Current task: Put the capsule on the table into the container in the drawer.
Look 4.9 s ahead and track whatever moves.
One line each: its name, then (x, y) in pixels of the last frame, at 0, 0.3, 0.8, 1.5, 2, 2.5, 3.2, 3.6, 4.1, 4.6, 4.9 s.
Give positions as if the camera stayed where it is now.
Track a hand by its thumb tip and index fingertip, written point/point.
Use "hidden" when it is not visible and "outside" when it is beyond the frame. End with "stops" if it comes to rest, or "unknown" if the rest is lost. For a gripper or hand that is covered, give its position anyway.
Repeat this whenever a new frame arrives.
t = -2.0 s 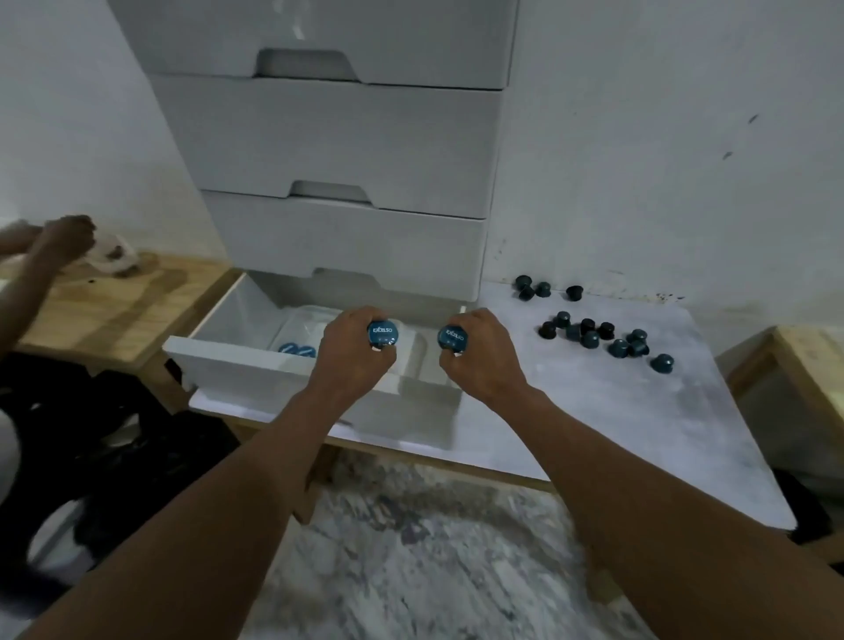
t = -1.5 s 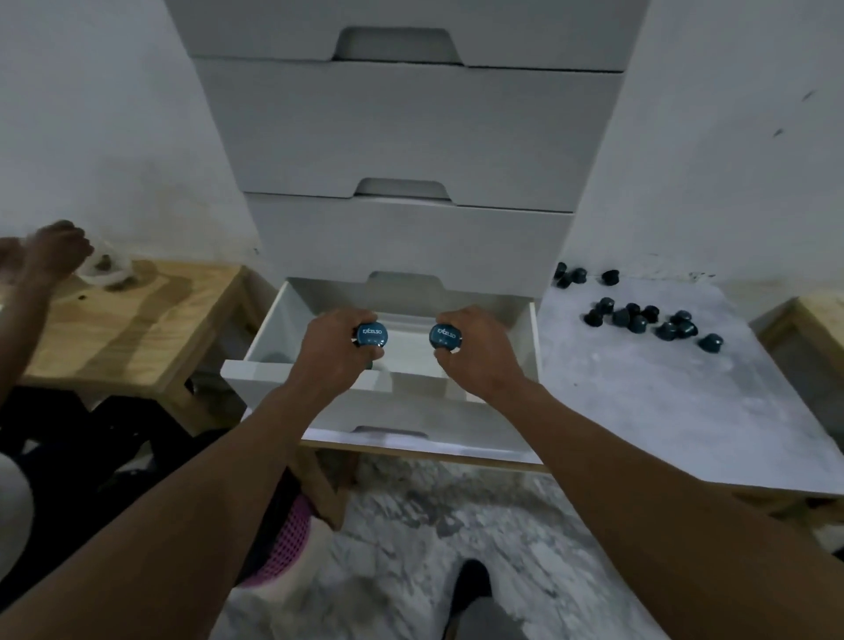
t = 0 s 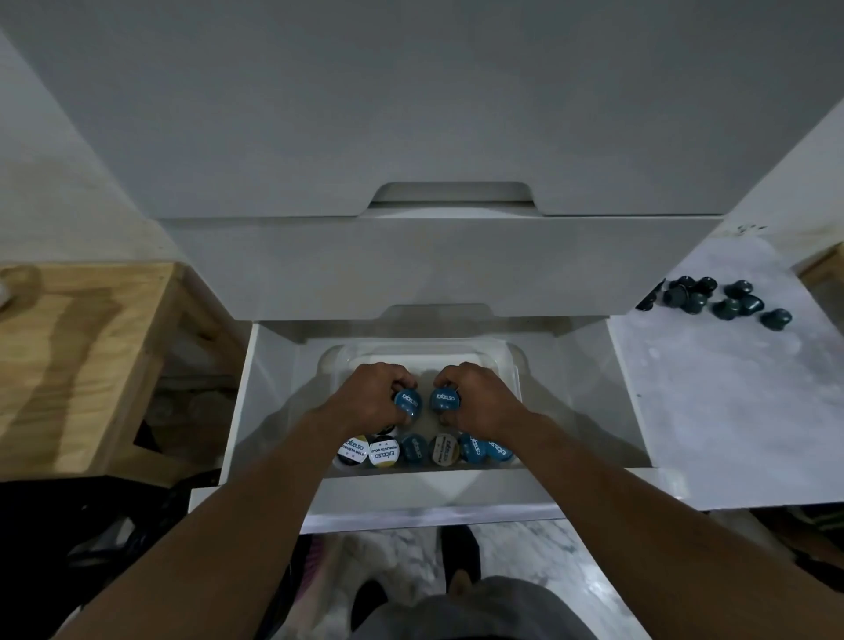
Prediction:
teal capsule with blue lid: (407, 401) (409, 406) (412, 415) stops
teal capsule with blue lid: (444, 399) (442, 402) (438, 413) stops
teal capsule with blue lid: (725, 309) (725, 309) (725, 309) (725, 309) (725, 309) (725, 309) (725, 309) (725, 309) (730, 312) (719, 317) (739, 335)
teal capsule with white lid: (775, 319) (775, 319) (775, 319) (775, 319) (775, 319) (775, 319) (775, 319) (775, 319) (771, 320) (766, 323) (790, 340)
left hand: (406, 421)/(413, 389) (401, 409)/(409, 393) (404, 415)/(415, 400) (385, 369)/(379, 349) (419, 380)/(411, 339) (677, 419)/(673, 377) outside (799, 352)/(790, 329) (743, 313)/(736, 298) (729, 328)/(724, 315) (759, 335)/(745, 319)
right hand: (441, 417)/(436, 380) (445, 405)/(438, 383) (441, 415)/(434, 399) (462, 365)/(462, 347) (591, 384)/(588, 363) outside outside outside (788, 312)/(773, 304) (783, 312)/(767, 311) (813, 335)/(802, 336)

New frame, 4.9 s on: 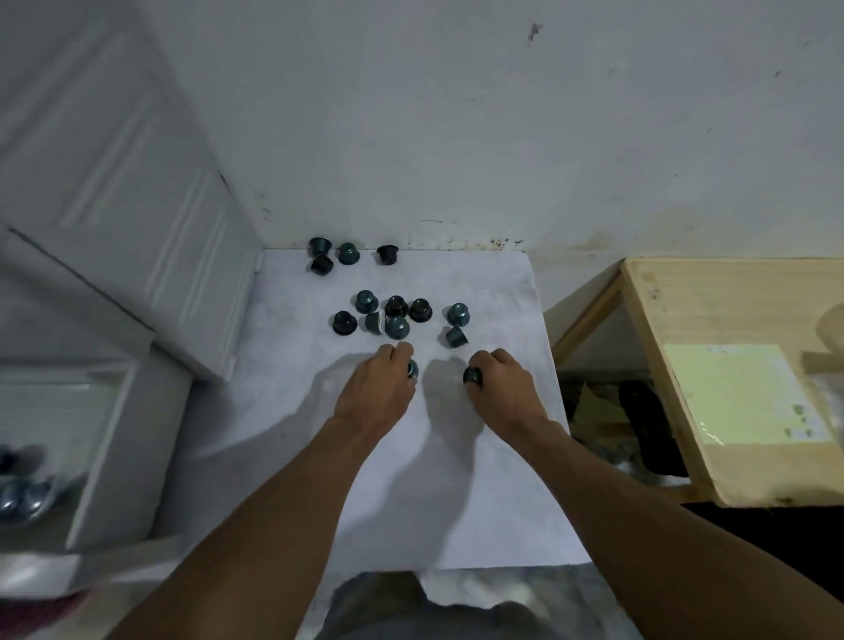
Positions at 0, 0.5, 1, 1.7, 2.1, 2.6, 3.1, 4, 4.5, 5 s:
teal capsule with blue lid: (411, 369) (341, 490) outside outside outside outside outside (27, 451) (23, 462) (16, 465)
teal capsule with white lid: (472, 376) (434, 456) (126, 581) outside outside (32, 421) (49, 431) (58, 451) (52, 465) (48, 466)
left hand: (410, 372)/(406, 352) (365, 505)/(338, 485) outside outside outside outside outside/(4, 410) (12, 443)/(34, 428) (4, 457)/(36, 439) outside
right hand: (476, 373)/(474, 372) (427, 480)/(431, 452) (106, 617)/(140, 599) outside outside (0, 443)/(13, 405) (9, 450)/(35, 421) (30, 446)/(49, 429) (19, 457)/(44, 439) outside/(30, 404)

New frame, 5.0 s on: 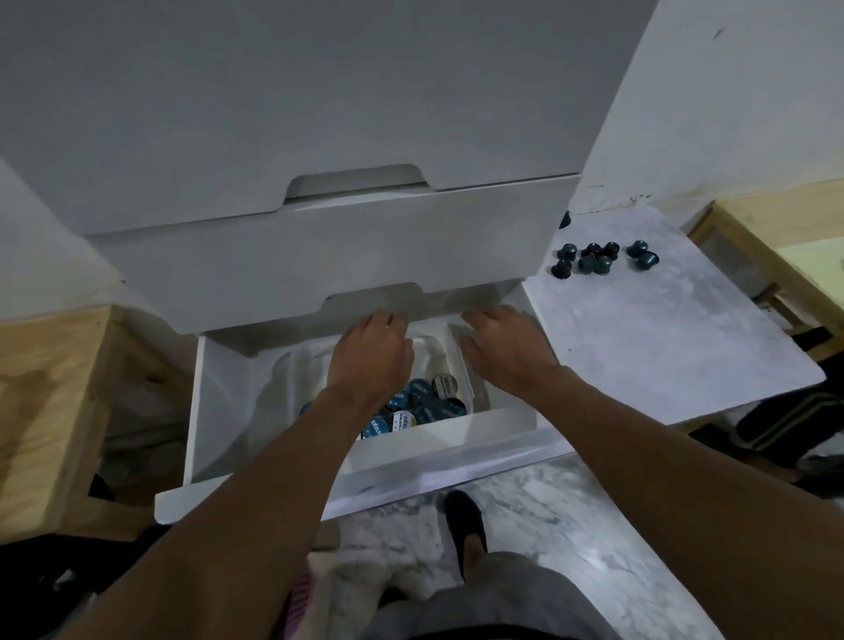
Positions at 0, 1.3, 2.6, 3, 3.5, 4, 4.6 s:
dark capsule with blue lid: (562, 269) (562, 269) (566, 271) (563, 275) (565, 267) (611, 260) (586, 337)
teal capsule with white lid: (587, 264) (587, 264) (586, 265) (583, 266) (601, 255) (659, 246) (641, 311)
left hand: (408, 334)/(402, 316) (700, 331)/(690, 315) (577, 262)/(568, 249) (572, 263)/(567, 252) (586, 262)/(572, 251) (644, 263)/(621, 241) (629, 353)/(614, 335)
right hand: (467, 332)/(468, 320) (785, 326)/(776, 299) (600, 257)/(590, 253) (595, 258)/(591, 260) (611, 251)/(606, 244) (664, 246)/(657, 233) (660, 331)/(645, 297)

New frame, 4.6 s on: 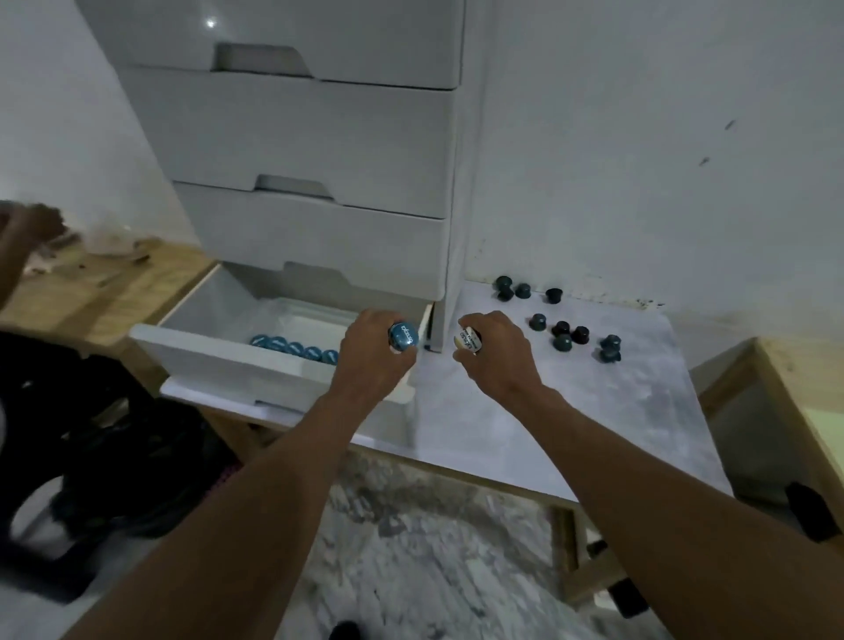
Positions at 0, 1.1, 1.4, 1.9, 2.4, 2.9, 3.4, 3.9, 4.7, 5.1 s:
dark capsule with blue lid: (402, 335) (210, 299) (245, 305) (273, 317) (281, 325) (285, 324) (279, 326) (270, 328) stops
teal capsule with white lid: (468, 340) (263, 304) (285, 311) (300, 319) (303, 325) (307, 325) (300, 324) (283, 329) stops
left hand: (412, 350)/(406, 333) (215, 309)/(216, 286) (247, 313)/(251, 299) (272, 322)/(281, 308) (277, 327)/(285, 312) (284, 321)/(283, 316) (273, 320)/(278, 316) (261, 317)/(272, 312) (251, 297)/(254, 288) (277, 315)/(283, 303)
right hand: (457, 351)/(462, 324) (261, 317)/(268, 297) (283, 323)/(286, 302) (294, 329)/(301, 312) (296, 334)/(306, 317) (308, 328)/(310, 316) (300, 325)/(302, 314) (283, 328)/(287, 318) (292, 305)/(307, 292) (335, 330)/(357, 319)

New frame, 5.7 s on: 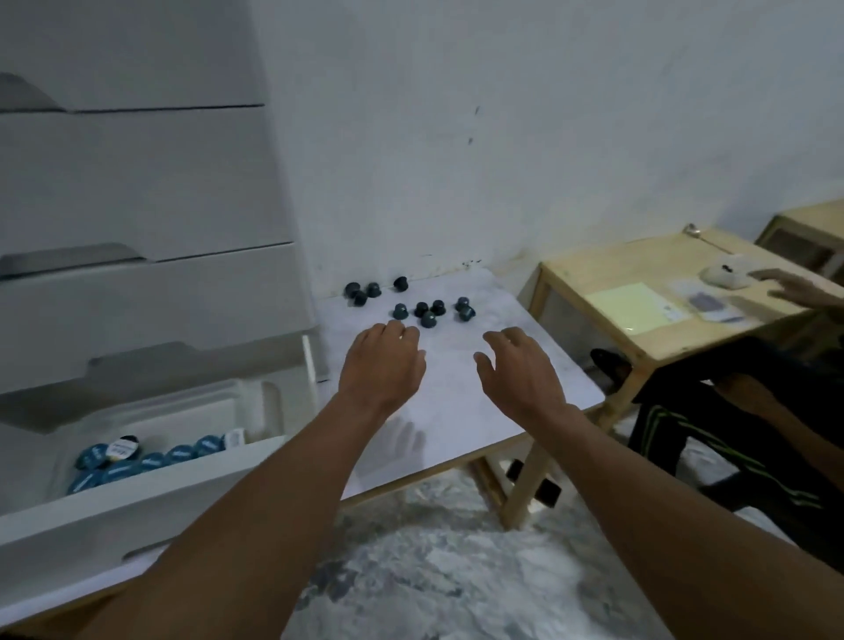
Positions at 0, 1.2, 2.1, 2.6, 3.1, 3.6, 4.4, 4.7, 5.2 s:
teal capsule with white lid: (429, 321) hidden (438, 318) (440, 307) (456, 329) (380, 379) (118, 457) (102, 426) (115, 411)
teal capsule with blue lid: (467, 313) (467, 313) (463, 317) (470, 299) (493, 305) (420, 339) (202, 409) (180, 394) (176, 399)
left hand: (414, 357)/(404, 350) (437, 304)/(437, 304) (434, 328)/(436, 318) (444, 310)/(439, 298) (467, 334)/(445, 321) (388, 384)/(367, 364) (142, 459)/(110, 429) (121, 431)/(98, 408) (124, 423)/(125, 395)
right hand: (481, 354)/(488, 341) (472, 301)/(467, 293) (464, 314)/(462, 313) (468, 299)/(465, 293) (489, 318)/(479, 296) (421, 357)/(407, 331) (206, 424)/(188, 392) (181, 409)/(168, 385) (176, 411)/(165, 387)

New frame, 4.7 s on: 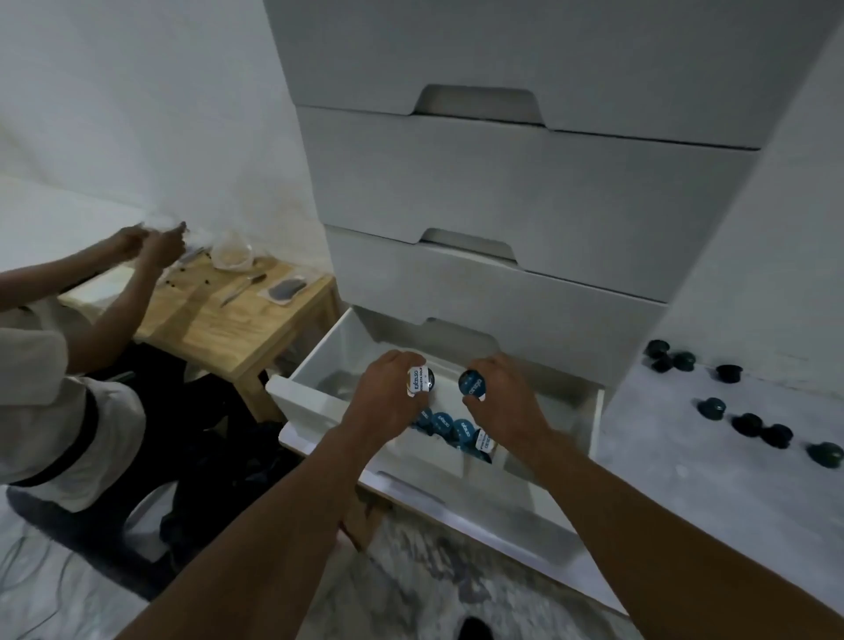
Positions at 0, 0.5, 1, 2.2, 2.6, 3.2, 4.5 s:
teal capsule with white lid: (419, 380) (421, 359) (426, 372) (429, 385) (429, 386) hidden (469, 415)
teal capsule with blue lid: (472, 383) (459, 374) (460, 389) (456, 395) (453, 398) stops
left hand: (427, 391)/(421, 362) (422, 374)/(431, 350) (426, 384)/(441, 370) (432, 389)/(444, 380) (429, 390)/(442, 384) (429, 358)/(437, 352) (830, 502)/(832, 479)
right hand: (468, 396)/(467, 369) (455, 384)/(456, 359) (452, 397)/(461, 376) (455, 395)/(455, 381) (448, 397)/(449, 388) (476, 375)/(491, 364) outside

